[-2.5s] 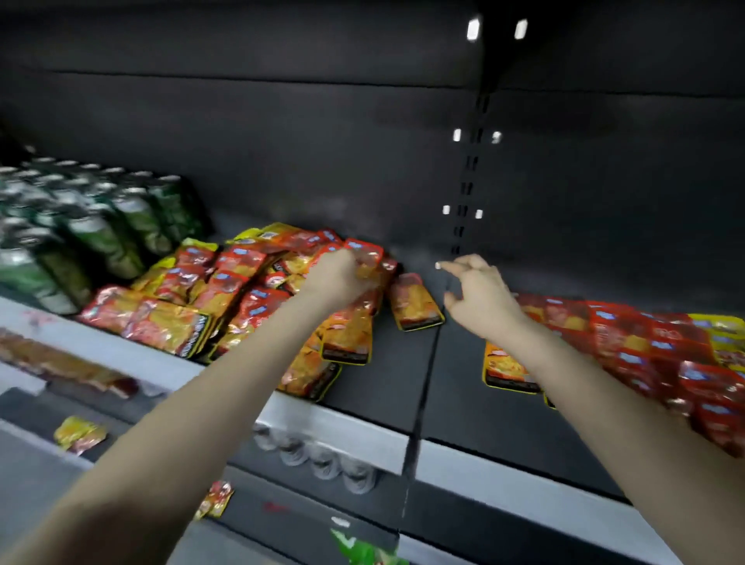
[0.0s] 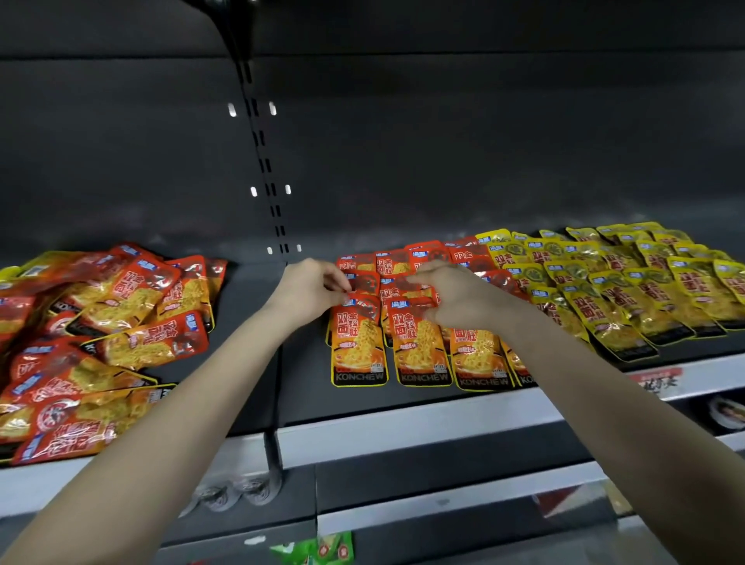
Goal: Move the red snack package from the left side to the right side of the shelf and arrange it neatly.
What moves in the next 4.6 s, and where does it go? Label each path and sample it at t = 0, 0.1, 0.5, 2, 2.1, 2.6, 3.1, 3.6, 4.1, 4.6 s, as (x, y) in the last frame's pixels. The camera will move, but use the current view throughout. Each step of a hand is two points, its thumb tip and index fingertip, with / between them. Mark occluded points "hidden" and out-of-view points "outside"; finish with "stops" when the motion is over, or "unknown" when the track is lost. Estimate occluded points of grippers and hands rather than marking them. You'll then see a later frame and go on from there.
red Konchew snack packet: (418, 341) (418, 341) (420, 359) (420, 359) (420, 359) (420, 359) hidden hidden hidden hidden
red Konchew snack packet: hidden hidden hidden (94, 321) (136, 301) (333, 309) (360, 360) (354, 368) stops
red Konchew snack packet: (151, 341) (151, 341) (151, 341) (175, 277) (200, 264) (395, 288) (426, 353) (433, 357) stops
red Konchew snack packet: hidden hidden hidden hidden hidden hidden hidden hidden (90, 330) (67, 357)
left hand: (348, 297)/(349, 291) (342, 286)/(341, 280) (197, 302)/(208, 292) (53, 282)/(53, 274) (98, 264)/(97, 256) (328, 264)/(332, 250) (360, 317)/(366, 304) (267, 283)/(272, 274) (41, 370)/(39, 337) (55, 378)/(14, 355)
right hand: (418, 310)/(398, 273) (411, 293)/(392, 257) (274, 288)/(254, 269) (203, 264)/(190, 253) (238, 262)/(222, 243) (409, 237)/(401, 214) (389, 316)/(377, 310) (297, 276)/(283, 278) (102, 342)/(84, 322) (85, 373)/(58, 335)

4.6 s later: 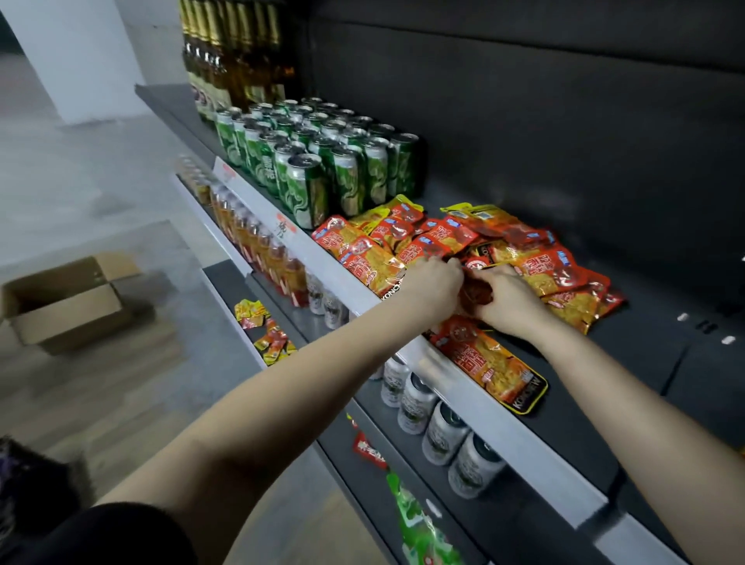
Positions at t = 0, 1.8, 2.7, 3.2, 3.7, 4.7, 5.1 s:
red Konchew snack packet: (448, 305) outside outside outside stops
red Konchew snack packet: (475, 289) outside outside outside stops
red Konchew snack packet: hidden hidden hidden hidden hidden (503, 227) (527, 251)
left hand: (455, 295)/(446, 264) outside outside (675, 436)/(677, 385) (475, 298)/(483, 272) (485, 237)/(482, 201) (499, 253)/(515, 221)
right hand: (471, 305)/(470, 268) outside outside outside (509, 325)/(504, 296) (541, 258)/(537, 240) (526, 261)/(551, 240)

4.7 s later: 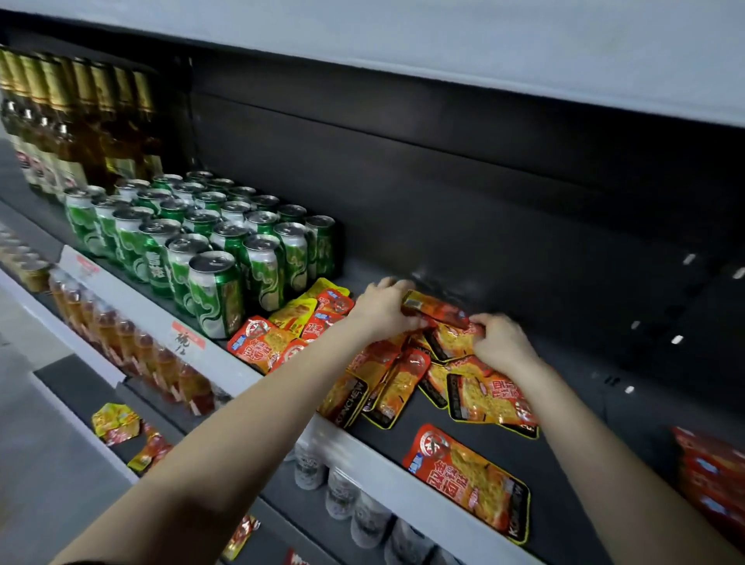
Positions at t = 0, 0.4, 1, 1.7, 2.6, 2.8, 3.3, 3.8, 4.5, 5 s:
red Konchew snack packet: hidden hidden (472, 358) (505, 387) (608, 471) (612, 459) (603, 413) (606, 420) (617, 419) (617, 419)
red Konchew snack packet: (438, 310) (467, 330) (561, 362) (577, 407) (729, 505) (718, 491) (708, 454) (693, 450) (710, 473) (710, 473)
left hand: (425, 324)/(412, 284) (439, 336)/(446, 301) (474, 330)/(481, 329) (508, 411)/(496, 384) (621, 444)/(643, 405) (624, 528)/(619, 453) (585, 448)/(618, 427) (591, 447)/(610, 420) (568, 405)/(583, 386) (485, 423)/(472, 364)
right hand: (479, 338)/(468, 318) (467, 343)/(482, 317) (558, 339)/(577, 316) (568, 374)/(581, 364) (709, 473)/(695, 427) (654, 519)/(642, 489) (656, 477)/(642, 469) (618, 445)/(616, 408) (620, 411)/(610, 354) (501, 390)/(524, 340)

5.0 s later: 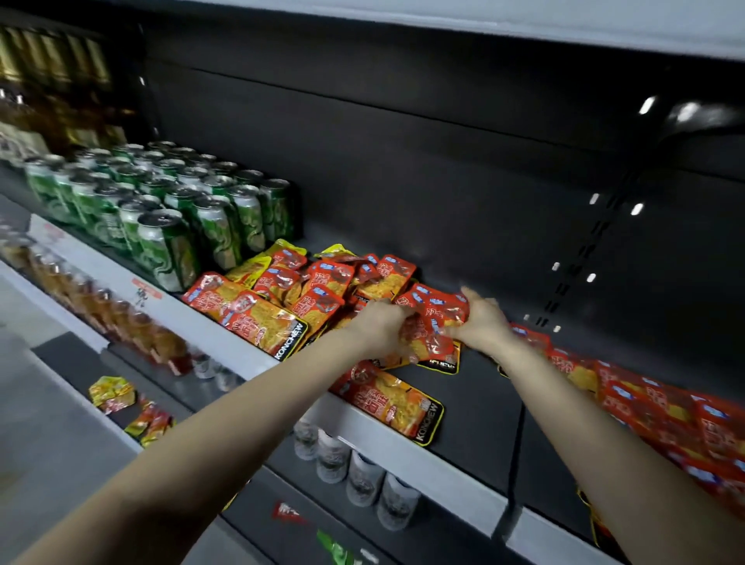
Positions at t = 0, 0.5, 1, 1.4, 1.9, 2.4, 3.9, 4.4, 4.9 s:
red Konchew snack packet: (417, 338) (434, 308) (547, 391) (543, 401) (520, 410) (520, 410) (520, 410) (520, 410) hidden
red Konchew snack packet: (442, 326) (486, 315) (583, 400) (568, 411) (571, 403) (571, 403) (571, 403) hidden hidden
red Konchew snack packet: (390, 402) (390, 402) (390, 402) (390, 402) (393, 403) (362, 320) (472, 298) (512, 389) (510, 404)
red Konchew snack packet: hidden hidden (410, 316) (410, 316) (410, 316) (419, 308) (524, 344) (570, 450) (574, 456)
left hand: (417, 359)/(412, 310) (422, 300)/(417, 294) (520, 371)/(506, 358) (508, 367)/(472, 365) (391, 395)/(389, 364) (352, 316)/(338, 297) (470, 310)/(458, 286) (504, 364)/(520, 366) (535, 386)/(551, 363)
right hand: (437, 332)/(462, 287) (494, 311)/(512, 287) (601, 396)/(603, 361) (592, 388)/(572, 367) (425, 338)/(429, 320) (383, 348)/(386, 292) (541, 303)/(536, 292) (582, 394)/(568, 380) (584, 399)/(568, 390)

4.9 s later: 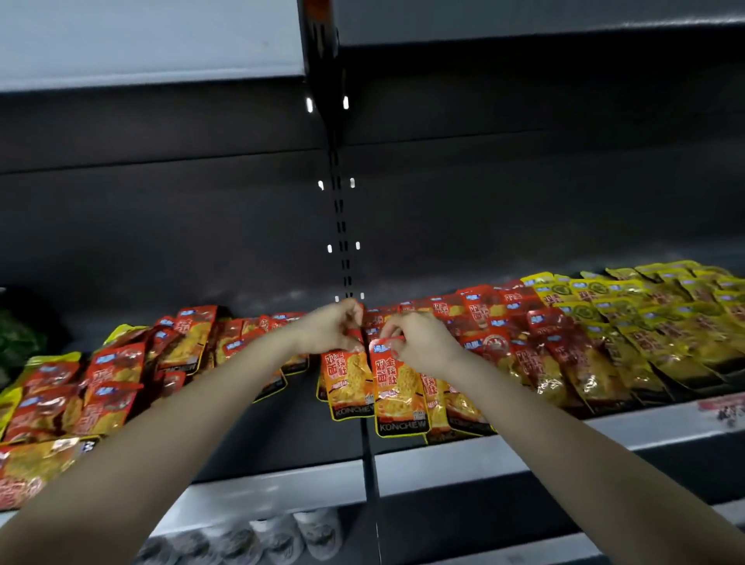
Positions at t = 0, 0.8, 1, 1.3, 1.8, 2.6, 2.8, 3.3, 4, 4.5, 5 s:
red Konchew snack packet: (347, 379) (346, 383) (344, 385) (349, 382) (350, 362) (347, 360) (347, 362) (347, 362) hidden hidden hidden
red Konchew snack packet: (398, 388) (388, 387) (389, 385) (391, 384) (388, 375) (391, 372) (391, 381) (391, 381) (391, 381) hidden hidden
red Konchew snack packet: (237, 365) (237, 365) (237, 365) (237, 365) (237, 365) (237, 365) (237, 365) (243, 374) (322, 374) (338, 382) (348, 388)
red Konchew snack packet: hidden (284, 336) (284, 336) (284, 336) (284, 336) (284, 336) (284, 336) (282, 344) (366, 336) (390, 373) (394, 386)
left hand: (359, 351)/(358, 327) (343, 412)/(346, 340) (330, 413)/(340, 347) (341, 401)/(337, 343) (347, 378)/(335, 327) (350, 386)/(339, 332) (302, 356)/(284, 315) (269, 375)/(243, 328) (327, 337)/(334, 330) (343, 354)/(347, 341) (350, 349)/(345, 341)
right hand: (392, 340)/(381, 340) (374, 371)/(358, 339) (379, 370)/(363, 332) (373, 360)/(359, 327) (369, 376)/(355, 320) (362, 354)/(337, 316) (337, 326)/(314, 298) (273, 354)/(280, 309) (369, 315)/(356, 302) (406, 352)/(392, 328) (393, 355)/(374, 336)

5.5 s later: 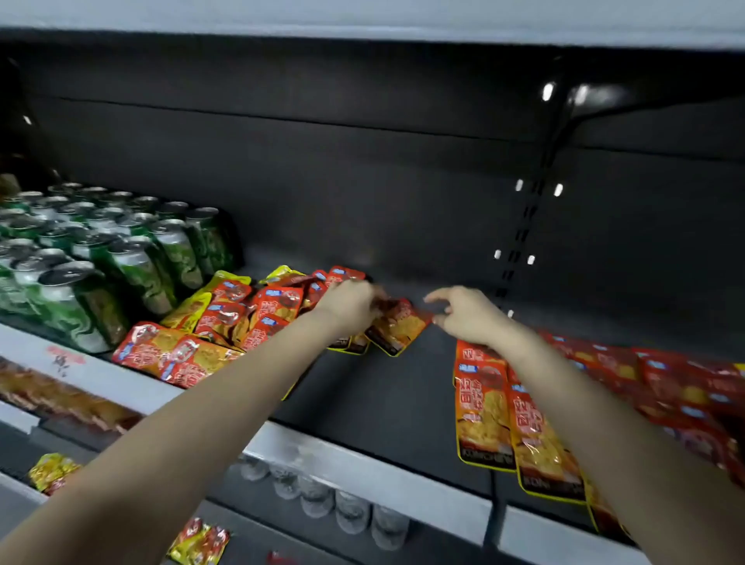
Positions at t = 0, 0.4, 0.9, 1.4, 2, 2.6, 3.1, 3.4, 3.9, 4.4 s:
red Konchew snack packet: (345, 277) (345, 277) (332, 294) (345, 290) (494, 402) (489, 436) (478, 441) stops
red Konchew snack packet: (398, 325) (387, 321) (375, 316) (382, 306) (559, 424) (563, 453) (526, 459) stops
red Konchew snack packet: hidden hidden hidden hidden hidden hidden hidden (320, 299) (321, 300) (364, 268)
red Konchew snack packet: hidden hidden hidden hidden hidden hidden hidden (339, 300) (340, 293) (408, 258)
left hand: (377, 307)/(387, 297) (363, 323)/(370, 295) (327, 278)/(325, 262) (342, 260)/(342, 256) (471, 352)/(471, 347) (476, 379)/(456, 369) (333, 302)/(341, 297) (314, 319)/(313, 291) (319, 313)/(307, 286) (351, 242)/(346, 243)
right hand: (435, 317)/(425, 297) (391, 334)/(406, 293) (386, 317)/(398, 288) (394, 296)/(393, 271) (561, 393)/(528, 357) (548, 410)/(524, 365) (383, 310)/(368, 283) (331, 316)/(331, 291) (345, 304)/(345, 295) (428, 244)/(425, 241)

